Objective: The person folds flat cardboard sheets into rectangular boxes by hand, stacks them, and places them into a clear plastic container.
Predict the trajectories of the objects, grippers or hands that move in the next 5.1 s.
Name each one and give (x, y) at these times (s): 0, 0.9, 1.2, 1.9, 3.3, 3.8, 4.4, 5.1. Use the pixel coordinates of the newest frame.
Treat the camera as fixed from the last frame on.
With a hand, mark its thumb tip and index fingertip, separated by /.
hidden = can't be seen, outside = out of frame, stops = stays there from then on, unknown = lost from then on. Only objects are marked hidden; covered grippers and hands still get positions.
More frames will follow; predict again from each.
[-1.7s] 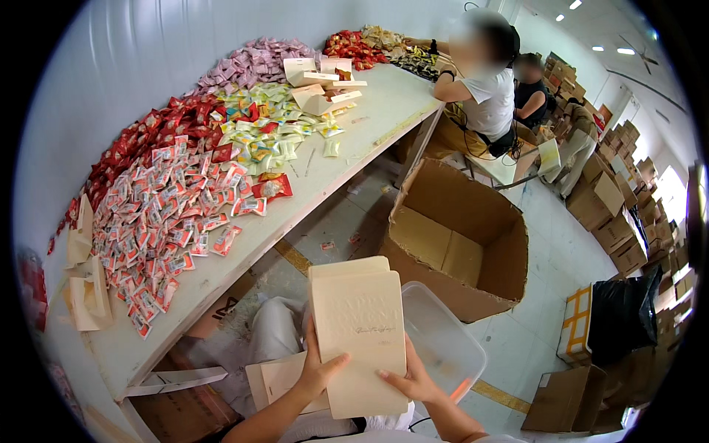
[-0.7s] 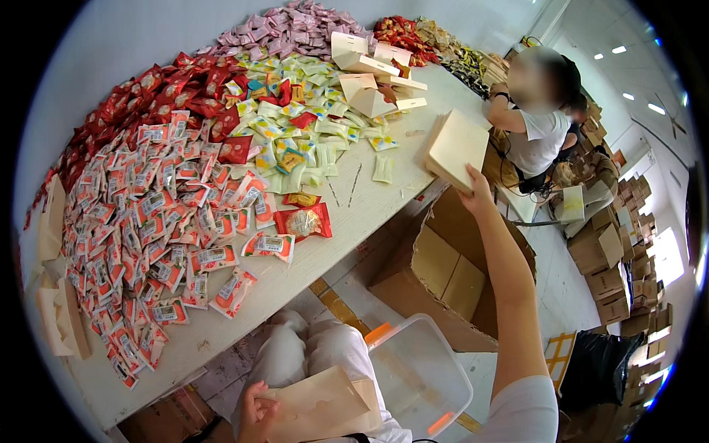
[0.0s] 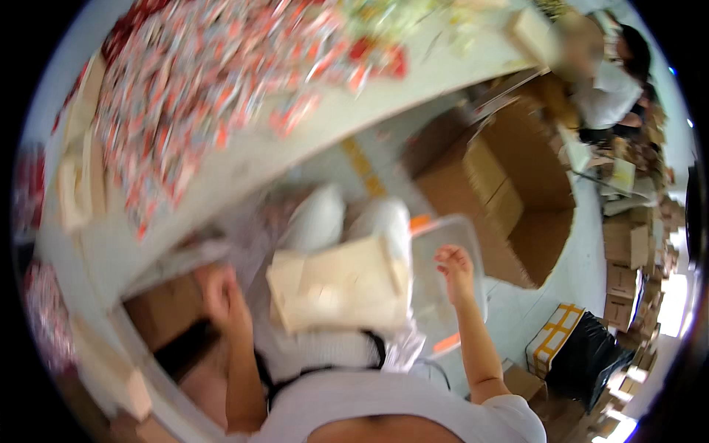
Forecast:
cream cardboard folding box: (336, 286) (332, 298) (328, 300) (340, 282) (348, 273) (349, 270) (352, 261) (353, 271)
left hand: (234, 279)/(230, 274) (297, 284)/(289, 276) (318, 292)/(307, 268) (335, 285)/(306, 239) (344, 278)/(310, 241) (347, 278)/(316, 240) (340, 270)/(306, 220) (348, 276)/(318, 227)
right hand: (442, 258)/(442, 251) (374, 263)/(384, 251) (360, 267)/(370, 271) (341, 285)/(389, 235) (336, 272)/(387, 229) (355, 268)/(387, 236) (381, 254)/(398, 217) (377, 252)/(412, 217)

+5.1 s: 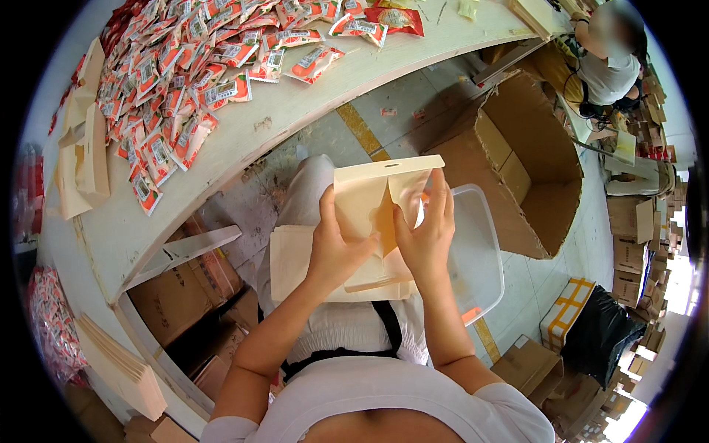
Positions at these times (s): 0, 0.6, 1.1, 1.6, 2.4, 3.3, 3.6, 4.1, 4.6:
cream cardboard folding box: (382, 227) (376, 237) (378, 252) (375, 249) (378, 235) (347, 254) (347, 252) (358, 253) (355, 244)
left hand: (375, 235)/(341, 186) (363, 216)/(332, 184) (366, 229)/(361, 214) (360, 223)/(361, 208) (350, 221)/(368, 199) (322, 205)/(346, 207) (311, 211)/(342, 211) (296, 250)/(328, 215) (301, 266)/(321, 214)
right hand: (403, 209)/(438, 169) (392, 215)/(406, 197) (390, 218)/(394, 203) (391, 220)/(417, 188) (357, 242)/(359, 233) (343, 289)/(342, 268) (345, 287)/(343, 265) (345, 292)/(335, 262) (347, 283)/(330, 264)

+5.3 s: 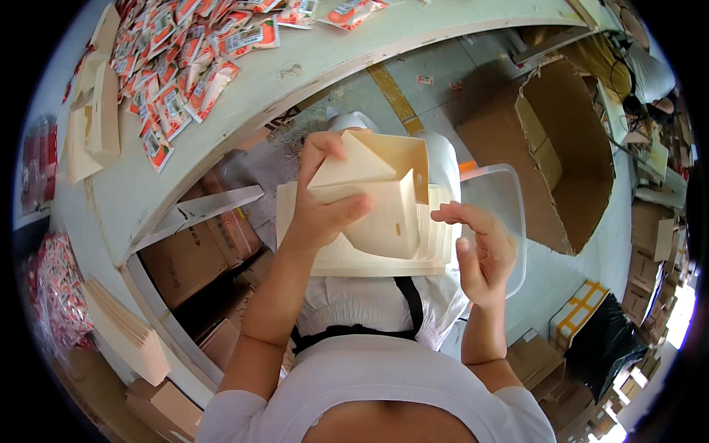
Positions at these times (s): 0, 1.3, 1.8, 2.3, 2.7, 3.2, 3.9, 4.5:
cream cardboard folding box: (371, 194) (392, 207) (318, 168) (81, 71) stops
cream cardboard folding box: (354, 253) (354, 253) (354, 253) (357, 222) (363, 219) (378, 225) (373, 176) (345, 134)
left hand: (376, 211)/(341, 153) (403, 208)/(368, 154) (258, 193)/(262, 127) (64, 196)/(55, 199) (296, 215)/(278, 189) (327, 232)/(299, 197) (287, 242)/(309, 195) (371, 240)/(369, 206)
right hand: (441, 242)/(442, 209) (427, 206)/(406, 185) (488, 215)/(437, 145) (411, 220)/(427, 186) (422, 216)/(445, 190) (430, 215)/(454, 185) (477, 206)/(482, 186) (414, 232)/(413, 204)

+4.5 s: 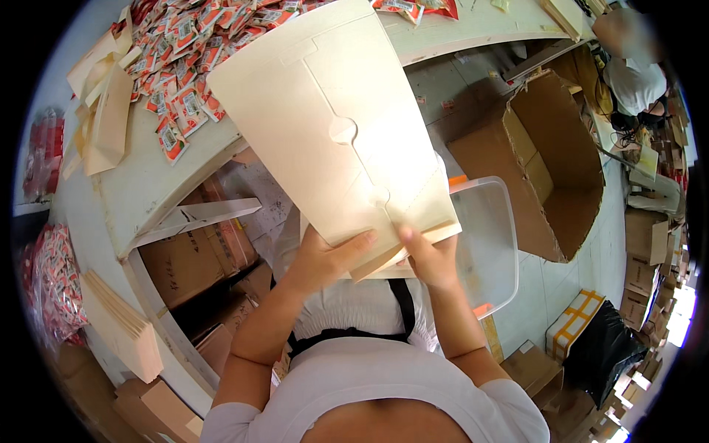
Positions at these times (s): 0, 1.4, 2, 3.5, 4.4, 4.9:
cream cardboard folding box: (343, 138) (360, 160) (413, 175) (350, 107) (350, 111) (352, 152)
left hand: (367, 232)/(364, 203) (416, 246)/(418, 225) (317, 198)/(327, 184) (391, 198)/(390, 185) (389, 197)/(386, 181) (412, 229)/(412, 222)
right hand: (406, 224)/(404, 202) (464, 192)/(442, 179) (534, 161)/(517, 157) (413, 195)/(417, 170) (411, 198)/(413, 176) (450, 171)/(425, 164)

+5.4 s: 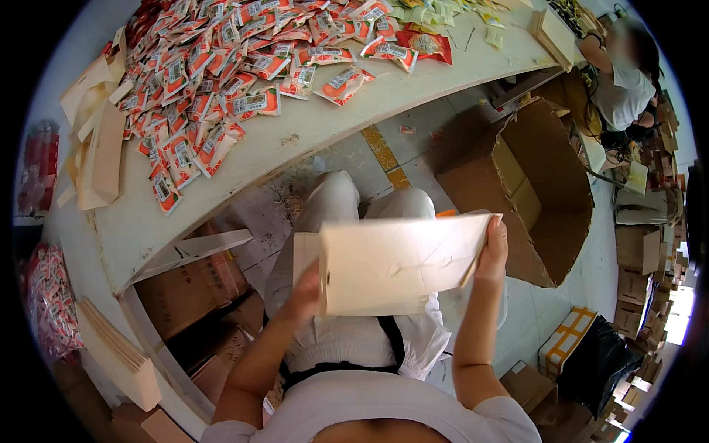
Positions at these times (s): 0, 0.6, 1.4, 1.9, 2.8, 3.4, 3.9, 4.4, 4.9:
cream cardboard folding box: (404, 261) (407, 177) (352, 205) (390, 235) (380, 227) (383, 235) (372, 242) (348, 258) (349, 267)
left hand: (340, 289)/(351, 266) (334, 243)/(336, 256) (352, 234)/(350, 221) (376, 278)/(383, 252) (368, 252)/(370, 235) (372, 265)/(372, 244) (364, 250)/(367, 218) (307, 244)/(352, 208) (295, 252)/(345, 209)
right hand: (492, 218)/(469, 216) (421, 290)/(418, 240) (415, 252)/(449, 211) (373, 268)/(429, 203) (363, 281)/(382, 243) (386, 268)/(383, 251) (391, 248)/(382, 245) (339, 304)/(349, 284) (340, 315)/(334, 280)

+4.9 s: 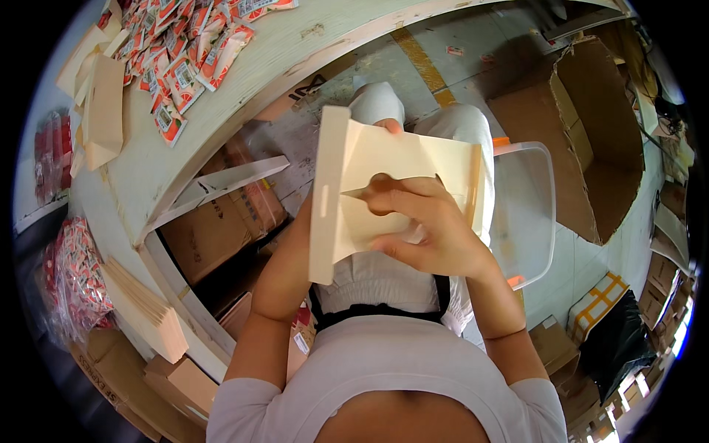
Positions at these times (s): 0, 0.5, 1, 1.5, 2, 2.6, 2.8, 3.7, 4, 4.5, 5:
cream cardboard folding box: (393, 190) (388, 179) (392, 184) (377, 173) (413, 185) (330, 170) (84, 138) (66, 123) stops
cream cardboard folding box: (349, 190) (349, 190) (349, 190) (349, 190) (349, 190) (349, 190) (349, 190) (399, 197) (408, 199) (417, 200) (428, 167)
left hand: (323, 170)/(388, 117) (312, 197)/(370, 123) (362, 203)/(358, 130) (387, 192)/(361, 129) (401, 216)/(391, 158) (308, 224)/(253, 129) (74, 225)/(67, 187) (331, 202)/(307, 174) (359, 205)/(327, 174) (348, 206)/(321, 170) (419, 185)/(420, 157)
right hand: (380, 251)/(374, 206) (375, 233)/(368, 188) (399, 231)/(388, 197) (406, 201)/(424, 157) (432, 202)/(428, 164) (440, 221)/(443, 101) (433, 219)/(425, 123) (466, 194)/(496, 159) (469, 202)/(490, 177) (484, 206)/(493, 181) (493, 199)/(497, 156)

